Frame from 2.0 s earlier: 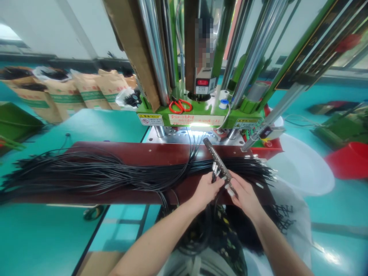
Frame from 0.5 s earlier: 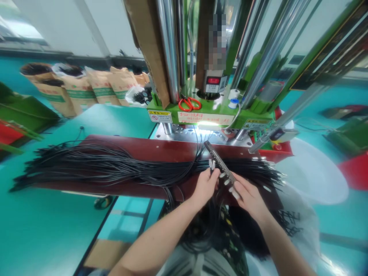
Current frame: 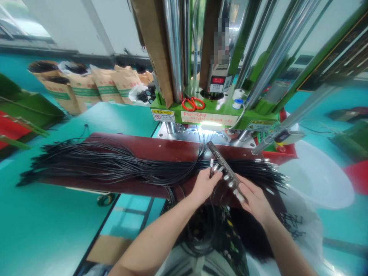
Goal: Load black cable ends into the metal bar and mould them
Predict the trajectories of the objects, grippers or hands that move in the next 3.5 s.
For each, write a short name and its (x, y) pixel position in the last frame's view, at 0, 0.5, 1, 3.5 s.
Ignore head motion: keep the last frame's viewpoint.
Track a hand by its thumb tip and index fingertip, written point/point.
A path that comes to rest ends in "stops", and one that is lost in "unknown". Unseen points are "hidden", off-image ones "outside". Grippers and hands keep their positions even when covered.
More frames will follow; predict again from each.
left hand: (222, 172)/(219, 179) (220, 171)/(218, 180) (216, 169)/(210, 182) (201, 179)/(203, 180)

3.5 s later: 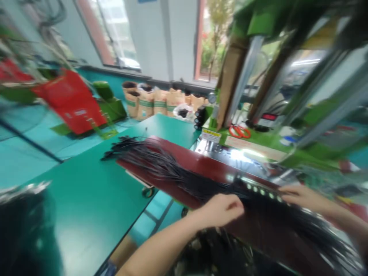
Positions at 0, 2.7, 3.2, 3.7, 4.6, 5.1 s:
slotted metal bar: hidden hidden hidden (252, 150) (256, 170) (254, 174)
small bunch of black cables: hidden (238, 172) (234, 172) (250, 185) (176, 133) (186, 143)
left hand: (240, 209)/(241, 211) (249, 163)/(250, 163) (250, 159)/(249, 157) (266, 167)/(273, 171) (165, 111)/(168, 113) unknown

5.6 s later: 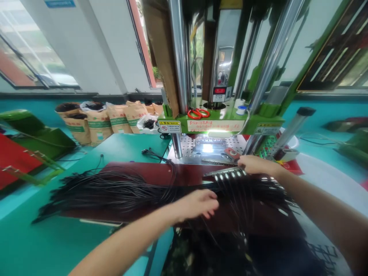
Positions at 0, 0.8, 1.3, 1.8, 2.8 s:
small bunch of black cables: (236, 199) (221, 163) (217, 159) stops
left hand: (216, 198)/(217, 196) (222, 153)/(223, 156) (216, 152)/(217, 154) (204, 147)/(202, 143) (204, 147)/(204, 146)

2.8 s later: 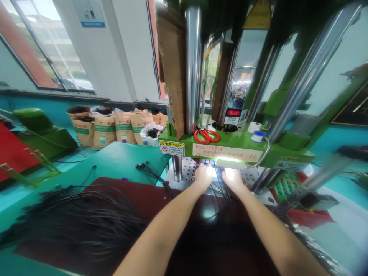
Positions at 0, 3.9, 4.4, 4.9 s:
small bunch of black cables: (222, 192) (228, 215) stops
left hand: (208, 170)/(209, 169) outside/(141, 261) (145, 275)/(139, 264) (144, 275)/(137, 262)

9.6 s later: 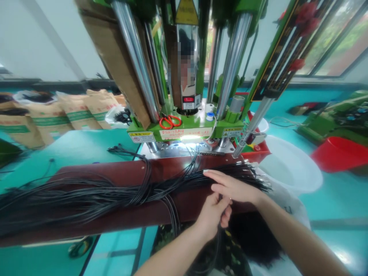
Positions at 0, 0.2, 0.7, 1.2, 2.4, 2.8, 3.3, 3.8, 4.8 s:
slotted metal bar: hidden (207, 153) (212, 160) (221, 170) (218, 169) (216, 169) (215, 171) (212, 174) (213, 174)
small bunch of black cables: (219, 219) (201, 201) (200, 204) (212, 209) (206, 208) (210, 210) stops
left hand: (230, 192)/(228, 200) (209, 177)/(205, 184) (208, 179)/(205, 184) (226, 192)/(222, 196) (215, 183)/(214, 190) (224, 189)/(217, 194) (211, 181)/(209, 186) (217, 184)/(211, 190) (209, 178)/(211, 186)
right hand: (213, 182)/(204, 172) (215, 156)/(211, 152) (223, 169)/(220, 171) (231, 182)/(223, 176) (228, 185)/(224, 178) (228, 185)/(222, 178) (227, 187)/(222, 180) stops

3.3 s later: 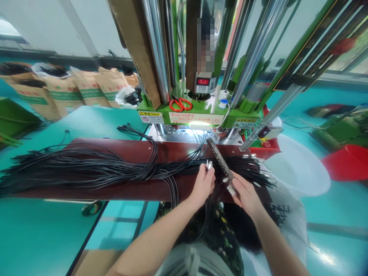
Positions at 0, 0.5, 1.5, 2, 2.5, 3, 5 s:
slotted metal bar: (221, 160) (217, 162) (218, 163) (218, 162) (217, 163) (214, 165) (225, 154)
small bunch of black cables: (210, 195) (209, 197) (210, 195) (209, 196) (206, 195) (206, 197) (220, 180)
left hand: (216, 168)/(213, 174) (223, 172)/(215, 178) (215, 165)/(215, 174) (217, 169)/(212, 175) (203, 162)/(205, 170) (210, 167)/(206, 176) (203, 183)/(204, 187)
right hand: (232, 177)/(227, 170) (231, 178)/(224, 171) (231, 179)/(225, 172) (231, 179)/(225, 172) (230, 179)/(224, 172) (228, 181)/(223, 174) (241, 162)/(236, 159)

